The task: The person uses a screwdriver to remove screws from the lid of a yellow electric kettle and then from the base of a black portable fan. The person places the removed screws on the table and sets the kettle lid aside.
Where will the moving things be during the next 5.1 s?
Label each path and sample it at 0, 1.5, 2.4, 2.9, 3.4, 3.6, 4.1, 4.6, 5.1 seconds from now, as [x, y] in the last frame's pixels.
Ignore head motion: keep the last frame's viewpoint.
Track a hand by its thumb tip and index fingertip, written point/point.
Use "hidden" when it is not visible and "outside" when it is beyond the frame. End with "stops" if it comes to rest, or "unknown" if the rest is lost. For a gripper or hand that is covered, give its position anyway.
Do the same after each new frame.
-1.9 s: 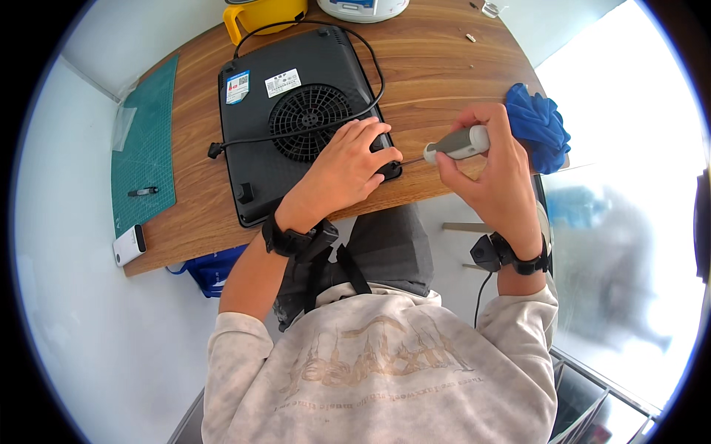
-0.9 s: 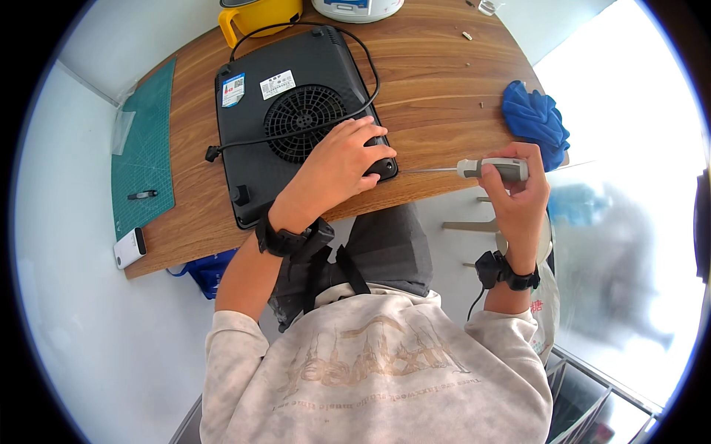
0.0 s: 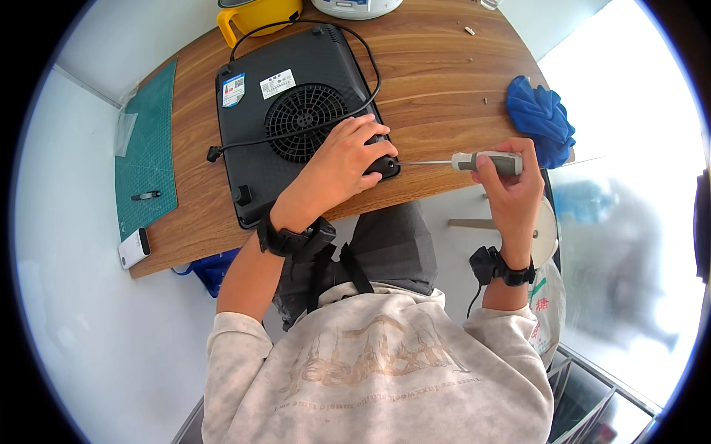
gray and white screwdriver: [468, 162] [464, 152] [455, 153] [428, 141] [437, 168] [456, 174] [454, 194] [460, 178] [442, 160]
right hand: [479, 157]/[494, 152] [477, 139]/[491, 132] [462, 143]/[484, 140] [432, 145]/[447, 113] [443, 172]/[457, 154] [471, 176]/[480, 168] [476, 215]/[479, 196] [483, 199]/[479, 181] [443, 153]/[460, 128]

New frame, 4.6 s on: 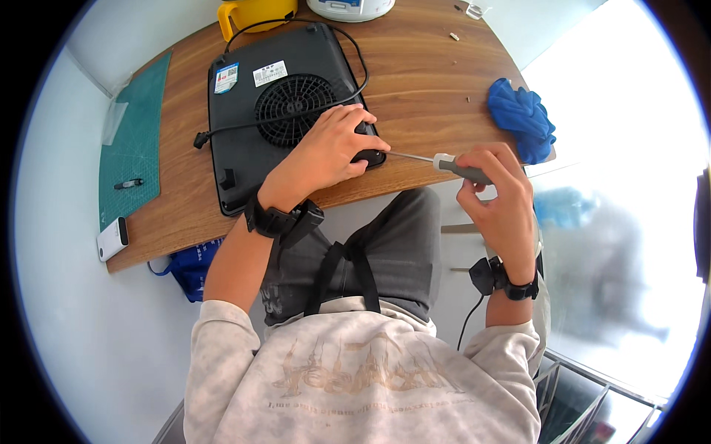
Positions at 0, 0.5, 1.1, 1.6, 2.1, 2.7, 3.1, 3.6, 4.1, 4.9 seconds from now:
gray and white screwdriver: [446, 162] [429, 139] [410, 124] [397, 122] [400, 119] [436, 143] [451, 159] [459, 154] [454, 157] [407, 114]
left hand: [363, 161]/[384, 148] [364, 161]/[382, 147] [365, 161]/[381, 148] [365, 162]/[380, 141] [365, 160]/[384, 145] [365, 162]/[386, 146] [365, 160]/[388, 124] unknown
right hand: [469, 182]/[463, 164] [430, 132]/[445, 109] [403, 112]/[426, 91] [392, 128]/[393, 104] [408, 117]/[405, 79] [443, 146]/[458, 127] [458, 161]/[461, 153] [468, 153]/[469, 150] [462, 153]/[464, 150] [423, 104]/[410, 98]

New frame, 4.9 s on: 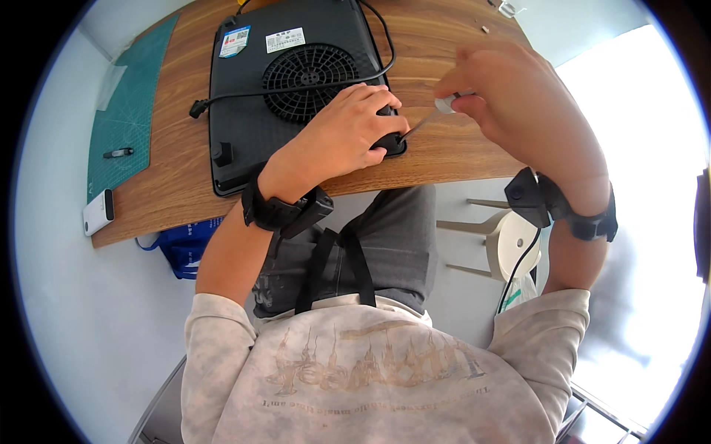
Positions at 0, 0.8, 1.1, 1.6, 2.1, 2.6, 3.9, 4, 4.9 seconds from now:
gray and white screwdriver: [443, 104] [486, 144] [486, 152] [481, 155] [472, 174] [479, 177] [470, 184] [469, 187] [439, 194]
right hand: [463, 96]/[449, 87] [500, 156]/[499, 136] [500, 150]/[504, 147] [496, 153]/[500, 149] [483, 190]/[486, 178] [486, 195]/[492, 180] [478, 203]/[483, 188] [477, 204]/[483, 189] [437, 204]/[441, 183]

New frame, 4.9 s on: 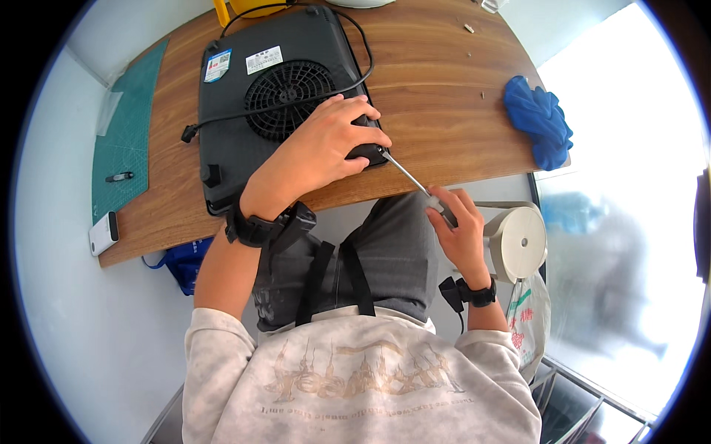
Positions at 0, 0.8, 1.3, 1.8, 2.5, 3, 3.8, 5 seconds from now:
gray and white screwdriver: [431, 200] [431, 195] [433, 193] [438, 195] [423, 171] [464, 134] [474, 114] [399, 136]
small screw: [381, 149] [383, 151] [385, 144] hidden hidden hidden hidden [466, 116]
left hand: [364, 159]/[383, 142] [369, 160]/[387, 143] [371, 159]/[385, 141] [381, 143]/[377, 136] [400, 162]/[396, 165] [383, 166]/[381, 167] [201, 157]/[209, 157] [221, 152]/[221, 127]
right hand: [429, 210]/[432, 189] [430, 209]/[429, 185] [433, 210]/[433, 185] [438, 206]/[439, 185] [401, 178]/[410, 168] [452, 141]/[456, 135] [465, 119]/[472, 115] [379, 148]/[385, 128]

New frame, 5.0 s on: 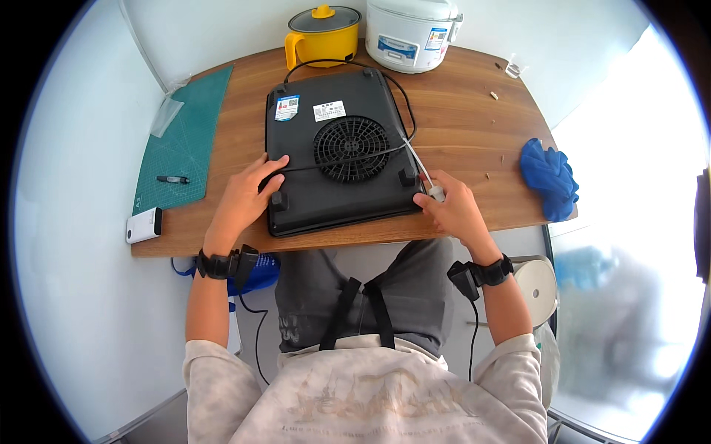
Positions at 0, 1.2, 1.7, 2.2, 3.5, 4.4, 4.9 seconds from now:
gray and white screwdriver: [433, 189] [437, 109] [433, 131] [437, 143] [445, 142] [445, 142] [467, 178]
black induction cooker with fan vent: [341, 148] [330, 145] [329, 138] [334, 131] stops
left hand: [283, 180]/[285, 159] [346, 211]/[339, 187] [361, 193]/[349, 170] [368, 182]/[360, 151] [362, 178]/[358, 174] [364, 178]/[360, 171] [370, 185]/[359, 163]
right hand: [417, 197]/[422, 181] [418, 115]/[430, 115] [420, 135]/[420, 130] [426, 149]/[424, 141] [433, 145]/[431, 144] [433, 145]/[433, 140] [466, 195]/[467, 170]

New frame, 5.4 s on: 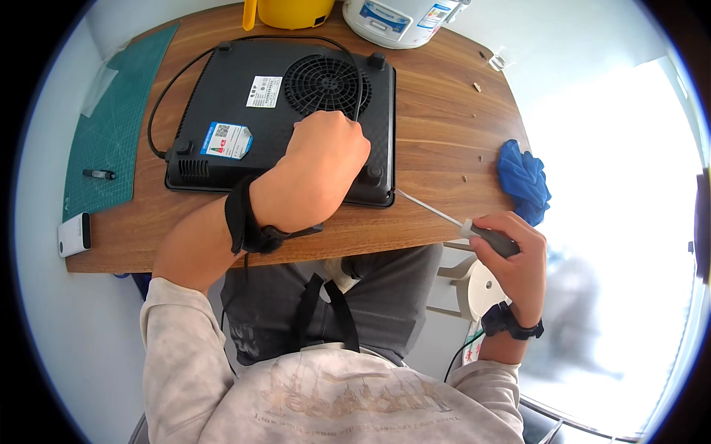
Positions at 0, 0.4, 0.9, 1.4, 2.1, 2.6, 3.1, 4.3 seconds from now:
gray and white screwdriver: [469, 229] [462, 226] [458, 225] [437, 206] [439, 181] [438, 173] [428, 175] [443, 176]
left hand: [308, 175]/[318, 167] [310, 176]/[320, 165] [309, 175]/[320, 165] [313, 175]/[321, 166] [311, 178]/[320, 169] [332, 183]/[320, 160] [326, 178]/[324, 163] [333, 182]/[320, 160]
right hand: [473, 242]/[478, 225] [468, 237]/[473, 223] [464, 235]/[467, 217] [438, 198]/[452, 185] [441, 180]/[473, 152] [438, 152]/[470, 144] [429, 176]/[442, 162] [440, 177]/[462, 157]

